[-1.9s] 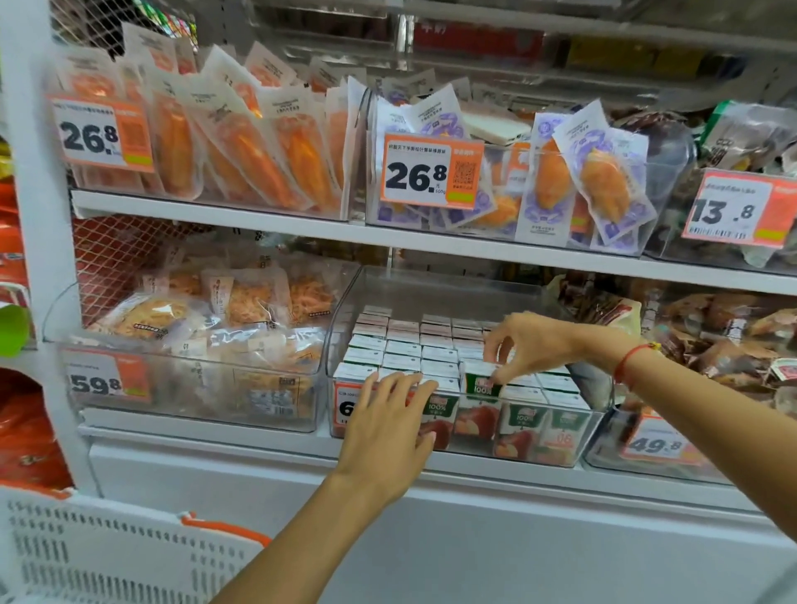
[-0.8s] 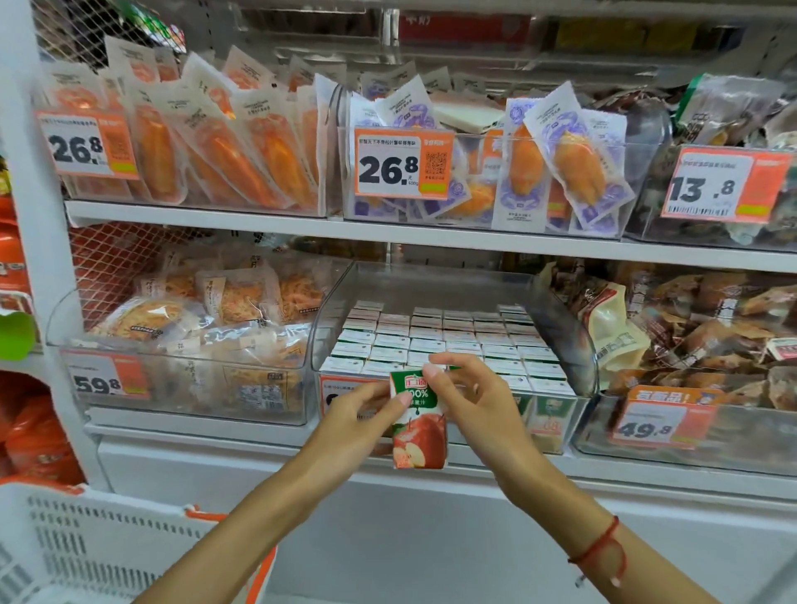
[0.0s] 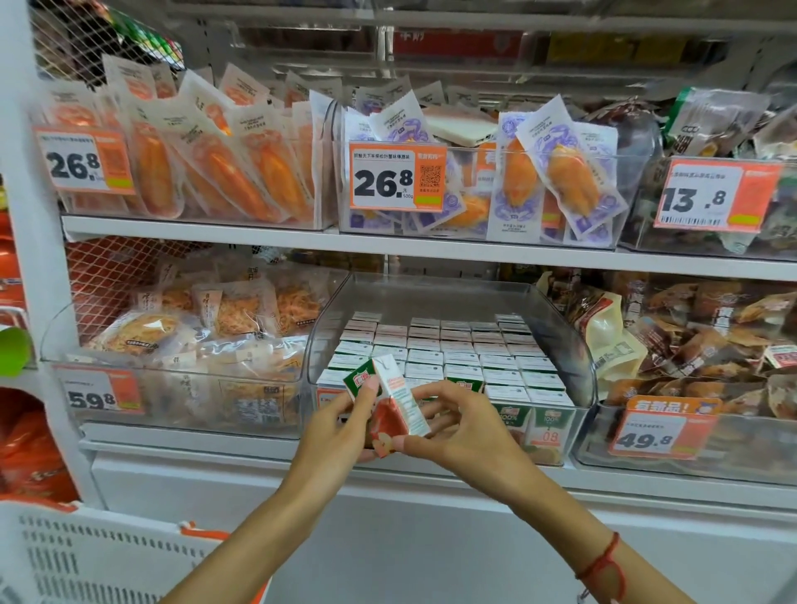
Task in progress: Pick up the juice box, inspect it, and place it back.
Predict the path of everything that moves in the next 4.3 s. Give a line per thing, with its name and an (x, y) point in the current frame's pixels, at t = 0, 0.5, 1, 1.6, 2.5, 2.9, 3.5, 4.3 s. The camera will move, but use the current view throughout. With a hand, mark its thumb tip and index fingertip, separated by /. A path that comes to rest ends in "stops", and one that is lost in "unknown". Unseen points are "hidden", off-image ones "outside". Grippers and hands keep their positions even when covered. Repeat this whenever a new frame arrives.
small apple juice box: (387, 403) (400, 424) (385, 392) (389, 398) (399, 398) (400, 399) (383, 402) (407, 409)
left hand: (379, 379)/(392, 395) (404, 408)/(406, 396) (376, 377)/(390, 376) (377, 384)/(385, 375) (418, 422)/(408, 358) (426, 429)/(405, 357) (380, 372)/(376, 355) (391, 388)/(415, 429)
right hand: (388, 442)/(402, 396) (410, 386)/(398, 393) (393, 415)/(383, 399) (407, 393)/(399, 394) (408, 426)/(407, 372) (428, 401)/(415, 367) (394, 454)/(382, 365) (434, 365)/(435, 397)

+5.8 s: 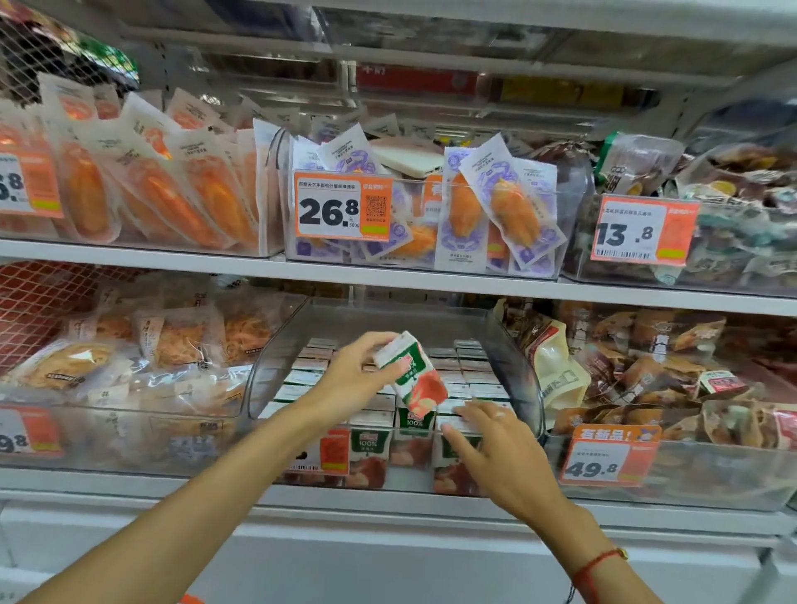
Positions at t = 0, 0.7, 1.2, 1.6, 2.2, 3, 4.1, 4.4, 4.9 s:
small apple juice box: (412, 375) (413, 455) stops
small apple juice box: (416, 421) (416, 421) (416, 421) (426, 404) (414, 335) (334, 456) (331, 478) (321, 441) (324, 448)
left hand: (403, 361)/(407, 339) (414, 418)/(425, 411) (415, 408)/(418, 392) (418, 410)/(414, 393) (387, 312)/(388, 301) (338, 438)/(346, 432) (356, 446)/(364, 427) (335, 416)/(351, 408) (334, 424)/(332, 411)
right hand: (443, 421)/(452, 409) (444, 421)/(452, 402) (445, 423)/(452, 402) (444, 424)/(452, 402) (447, 414)/(447, 390) (367, 424)/(359, 435) (373, 418)/(374, 447) (353, 460)/(340, 436) (341, 489)/(364, 428)

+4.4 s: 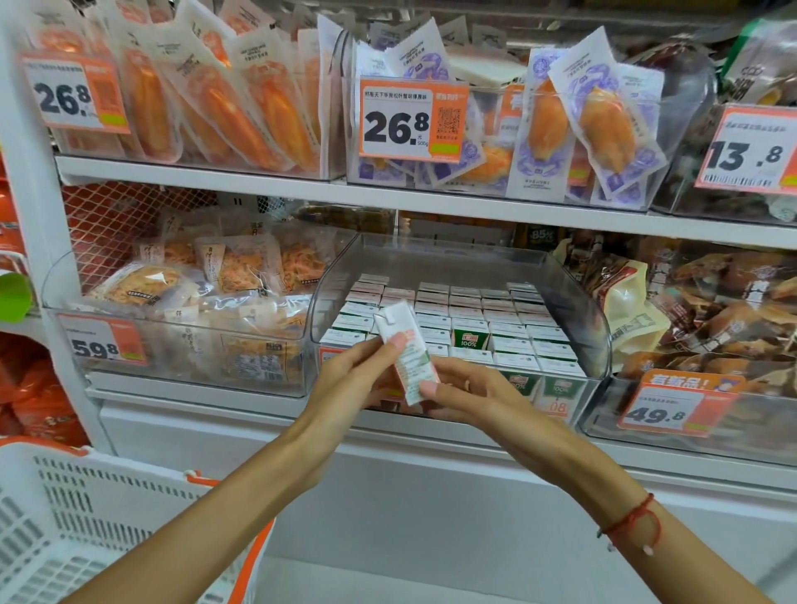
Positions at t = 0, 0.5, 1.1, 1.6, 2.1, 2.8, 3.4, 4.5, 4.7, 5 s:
small apple juice box: (407, 352) (407, 364) (417, 349) (403, 351) (410, 354) (428, 353) (412, 366) (432, 374) (433, 376) (430, 354)
left hand: (402, 341)/(412, 337) (397, 349)/(395, 338) (402, 347)/(395, 337) (398, 337)/(405, 340) (401, 346)/(400, 340) (407, 377)/(422, 312) (399, 360)/(379, 298) (411, 341)/(420, 367) (408, 342)/(417, 371) (428, 355)/(420, 341)
right hand: (417, 385)/(402, 362) (403, 411)/(424, 357) (417, 380)/(430, 343) (430, 365)/(414, 362) (407, 396)/(428, 336) (437, 382)/(446, 326) (421, 400)/(428, 309) (455, 329)/(441, 363) (456, 330)/(443, 369) (464, 321)/(434, 346)

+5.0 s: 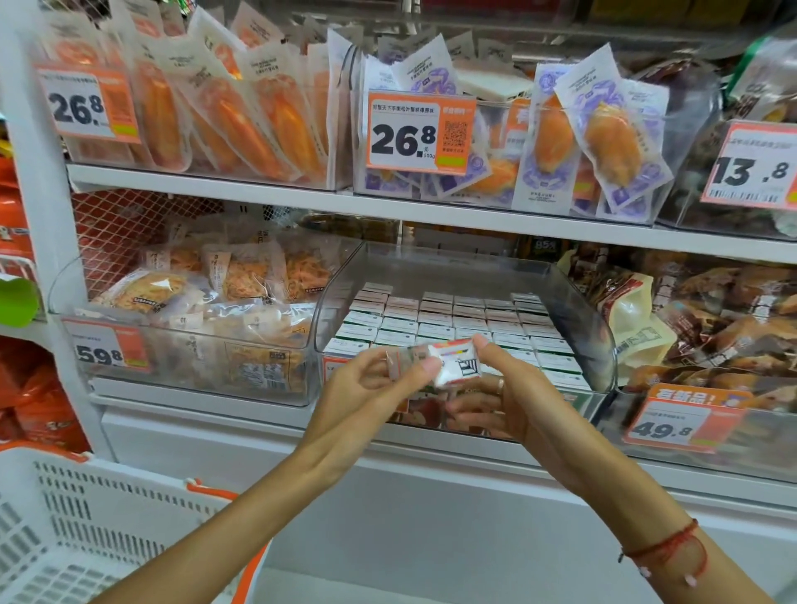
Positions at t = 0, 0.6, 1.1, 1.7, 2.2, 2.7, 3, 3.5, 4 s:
small apple juice box: (435, 366) (446, 373) (460, 306) (483, 334) (476, 352) stops
small apple juice box: (474, 341) (474, 341) (474, 341) (474, 341) (474, 341) (474, 341) (474, 336) (490, 291) (424, 387)
left hand: (433, 367)/(425, 352) (432, 366)/(435, 340) (461, 307)/(455, 280) (494, 338)/(494, 306) (481, 348)/(487, 339) (473, 343)/(473, 327) (478, 340)/(474, 327) (484, 272)/(479, 251) (418, 334)/(399, 320)
right hand: (469, 333)/(438, 357) (453, 378)/(461, 335) (510, 366)/(511, 353) (511, 362)/(510, 350) (511, 360)/(511, 348) (511, 359)/(511, 348) (509, 360)/(508, 349) (513, 357)/(515, 342) (442, 359)/(422, 377)

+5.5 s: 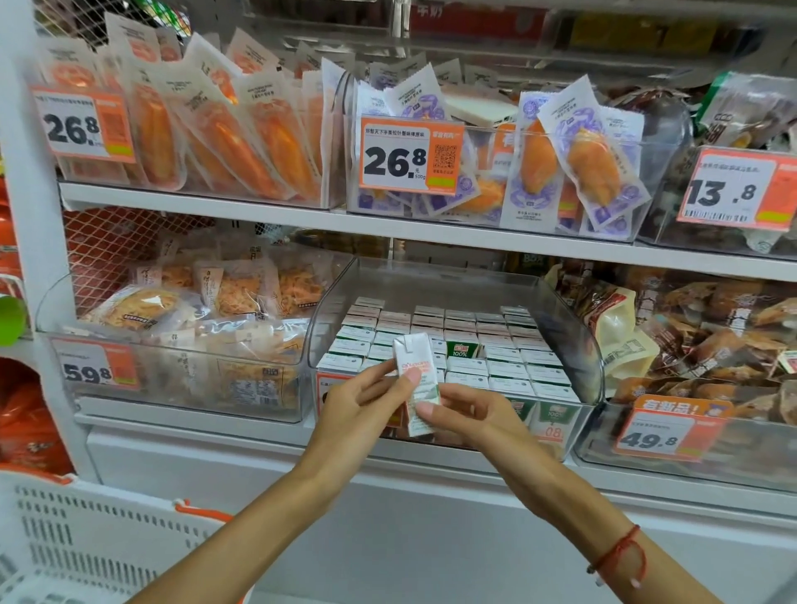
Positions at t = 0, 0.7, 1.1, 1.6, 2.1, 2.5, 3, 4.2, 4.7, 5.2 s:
small apple juice box: (417, 384) (416, 397) (425, 386) (424, 398) (419, 383) (408, 369) (403, 381) (424, 367) (436, 374) (515, 314)
left hand: (417, 373)/(418, 356) (409, 383)/(419, 373) (403, 378)/(416, 371) (441, 414)/(433, 361) (429, 414)/(421, 346) (416, 369)/(401, 326) (400, 357)/(404, 350) (408, 358)/(397, 339) (434, 371)/(421, 336) (410, 422)/(411, 379)
right hand: (417, 408)/(407, 391) (426, 401)/(407, 401) (413, 401)/(440, 378) (448, 362)/(430, 369) (453, 379)/(440, 358) (421, 399)/(424, 332) (422, 402)/(411, 356) (427, 399)/(447, 352) (433, 399)/(440, 351) (498, 324)/(524, 297)

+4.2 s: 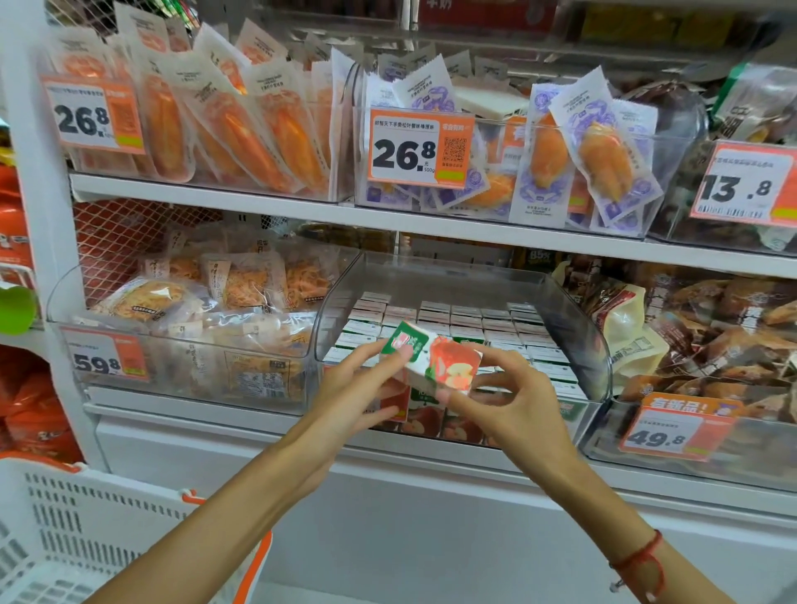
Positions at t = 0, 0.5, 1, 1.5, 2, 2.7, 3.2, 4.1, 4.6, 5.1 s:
small apple juice box: (431, 361) (444, 367) (521, 308) (460, 324) (475, 339) (472, 346) stops
small apple juice box: (467, 335) (467, 335) (467, 335) (467, 335) (467, 335) (467, 335) (467, 333) (462, 326) (430, 406) (396, 370)
left hand: (416, 352)/(404, 333) (442, 365)/(429, 329) (416, 416)/(417, 374) (412, 395)/(415, 352) (407, 381)/(414, 356) (401, 375)/(413, 357) (402, 372)/(415, 360) (386, 350)/(396, 329) (421, 381)/(421, 362) (385, 347)/(377, 347)
right hand: (434, 393)/(454, 346) (440, 393)/(447, 345) (505, 319)/(532, 293) (457, 331)/(449, 297) (476, 348)/(471, 326) (464, 334)/(462, 330) (464, 338)/(460, 329) (474, 289)/(465, 283) (434, 352)/(427, 340) (422, 384)/(396, 393)

